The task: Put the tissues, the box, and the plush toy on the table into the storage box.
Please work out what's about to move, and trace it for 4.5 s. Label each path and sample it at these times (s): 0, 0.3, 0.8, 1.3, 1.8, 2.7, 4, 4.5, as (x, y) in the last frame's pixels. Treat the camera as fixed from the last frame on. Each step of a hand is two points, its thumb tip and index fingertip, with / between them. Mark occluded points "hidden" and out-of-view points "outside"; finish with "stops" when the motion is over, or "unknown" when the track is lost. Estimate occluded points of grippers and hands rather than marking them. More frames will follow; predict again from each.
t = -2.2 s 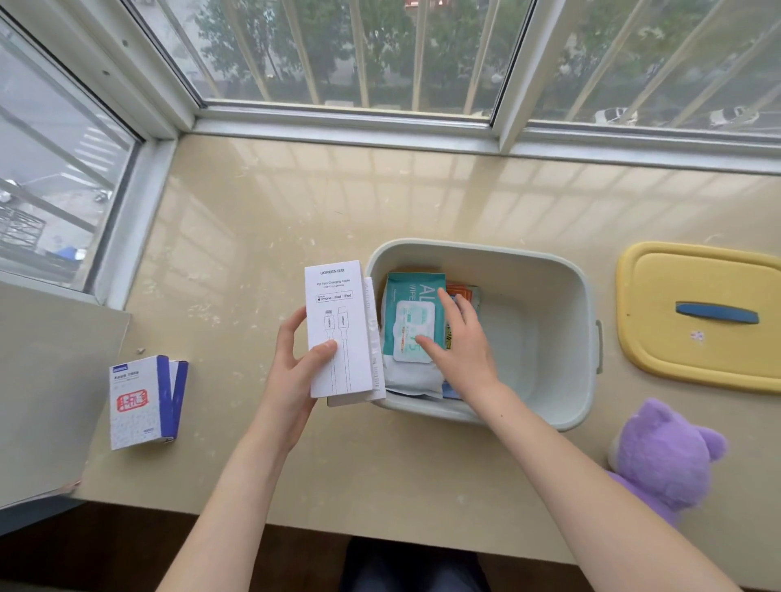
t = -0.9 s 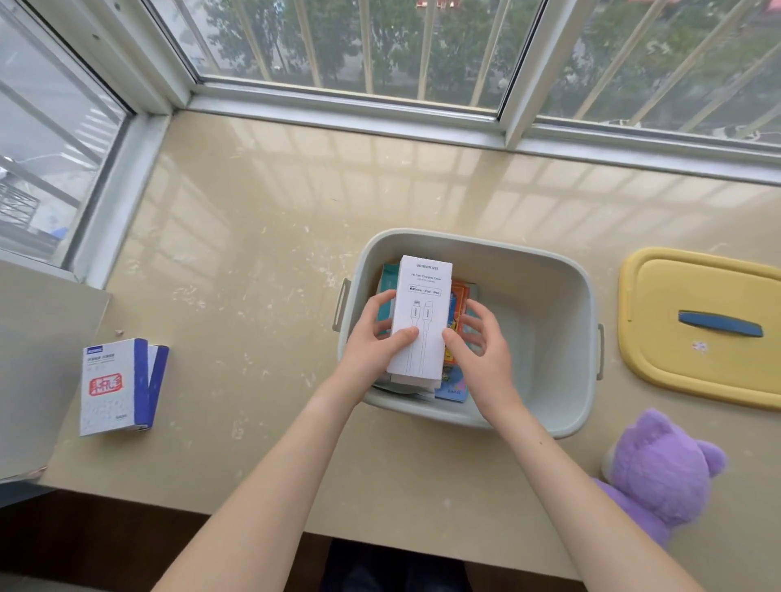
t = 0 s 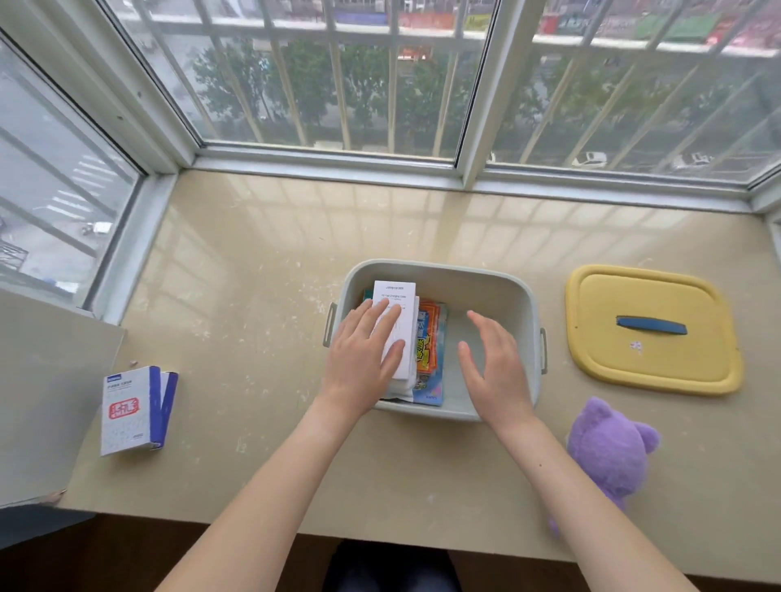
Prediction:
white and blue boxes with red stamp: (134, 410) (134, 410) (134, 410) (134, 410) (134, 410) (136, 406) outside outside
left hand: (397, 338)/(392, 312) (364, 374)/(357, 328) (286, 575)/(282, 520) outside outside (118, 431)/(117, 409) outside/(271, 568) outside/(628, 587)
right hand: (465, 344)/(470, 315) (532, 381)/(533, 332) (445, 522)/(444, 460) (210, 482)/(214, 433) (96, 434)/(120, 389) (131, 422)/(150, 378) outside outside

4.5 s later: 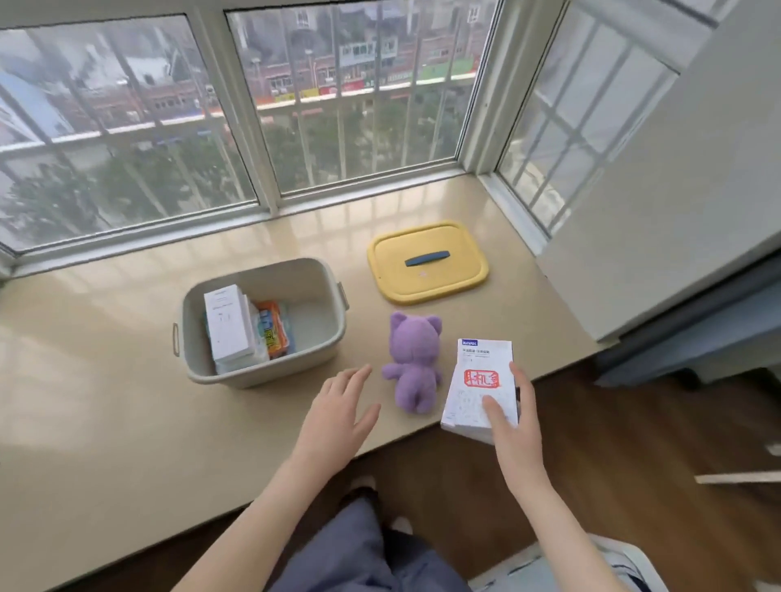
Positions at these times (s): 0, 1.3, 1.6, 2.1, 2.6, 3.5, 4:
white and blue boxes with red stamp: (481, 386) (473, 315) (429, 298) (308, 296) (280, 304) (285, 302) hidden
purple plush toy: (414, 361) (413, 339) (350, 335) (189, 331) (177, 333) (199, 318) (287, 298)
left hand: (378, 404)/(368, 371) (417, 355)/(398, 350) (356, 353)/(331, 352) (187, 349)/(170, 343) (168, 349)/(158, 344) (192, 333)/(182, 330) (283, 310)/(272, 306)
right hand: (485, 398)/(506, 366) (480, 323)/(486, 298) (435, 306)/(440, 276) (316, 308)/(326, 277) (284, 312)/(286, 287) (303, 297)/(302, 278) (332, 292)/(334, 277)

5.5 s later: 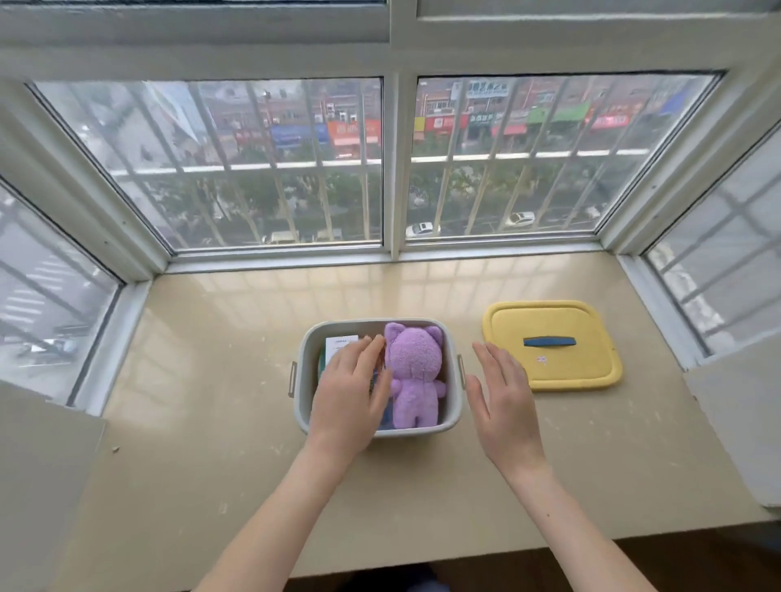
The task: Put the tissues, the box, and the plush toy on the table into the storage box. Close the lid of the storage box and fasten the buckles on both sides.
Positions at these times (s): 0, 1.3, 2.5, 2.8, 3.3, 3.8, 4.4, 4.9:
yellow lid with blue handle: (550, 344) (550, 344) (570, 336) (585, 305) (450, 324) (381, 365) (381, 368) (379, 373)
left hand: (384, 367)/(378, 340) (582, 375)/(558, 351) (537, 363)/(513, 339) (542, 341)/(513, 310) (389, 374)/(363, 336) (321, 408)/(305, 378) (329, 406)/(315, 381) (324, 414)/(314, 386)
right hand: (474, 375)/(478, 348) (701, 395)/(697, 372) (622, 362)/(631, 344) (652, 337)/(662, 312) (520, 367)/(539, 338) (441, 395)/(460, 369) (431, 398)/(447, 375) (431, 406)/(448, 382)

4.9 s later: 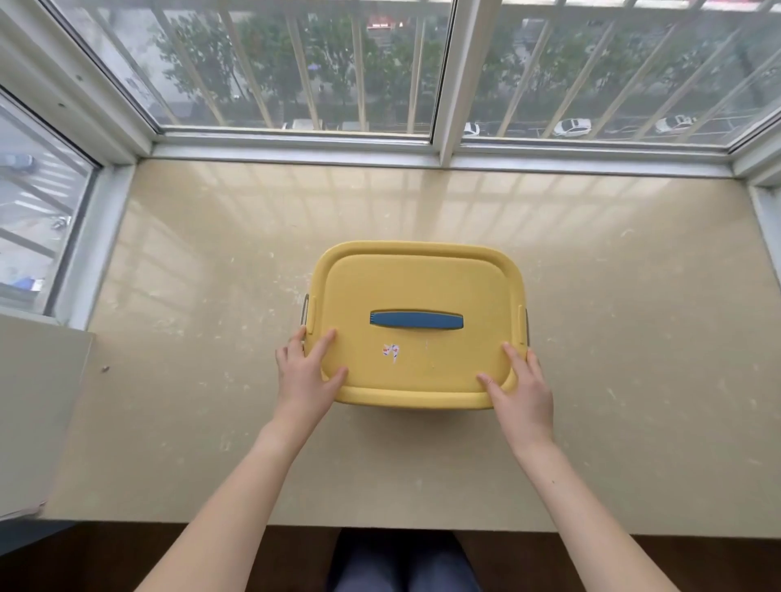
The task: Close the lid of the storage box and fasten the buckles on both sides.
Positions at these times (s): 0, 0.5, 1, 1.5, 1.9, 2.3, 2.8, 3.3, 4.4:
left hand: (343, 368)/(331, 331) (323, 359)/(308, 321) (297, 340)/(277, 312) (308, 327)/(293, 311) (307, 326)/(304, 313) (306, 325)/(304, 313) (315, 326)/(304, 313) (320, 329)/(306, 315) (486, 354)/(486, 311)
right hand: (481, 376)/(505, 346) (431, 350)/(451, 305) (337, 342)/(340, 291) (342, 343)/(344, 296) (343, 341)/(345, 296) (341, 339)/(346, 297) (342, 339)/(345, 296) (343, 339)/(345, 296) (542, 359)/(554, 336)

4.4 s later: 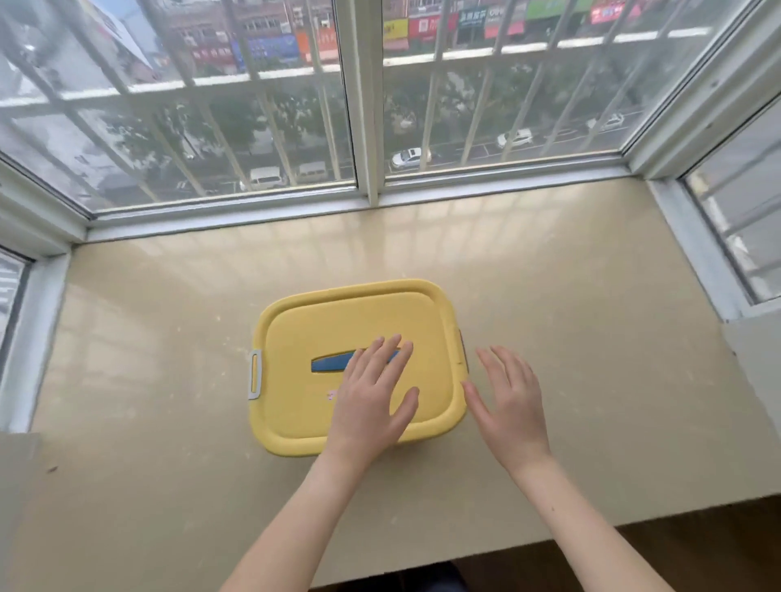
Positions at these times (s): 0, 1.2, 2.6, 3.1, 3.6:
left hand: (413, 386)/(409, 344) (430, 356)/(425, 324) (433, 361)/(427, 326) (433, 367)/(430, 324) (441, 372)/(428, 322)
right hand: (470, 380)/(481, 354) (447, 363)/(461, 338) (442, 369)/(456, 344) (445, 379)/(454, 350) (447, 373)/(458, 334)

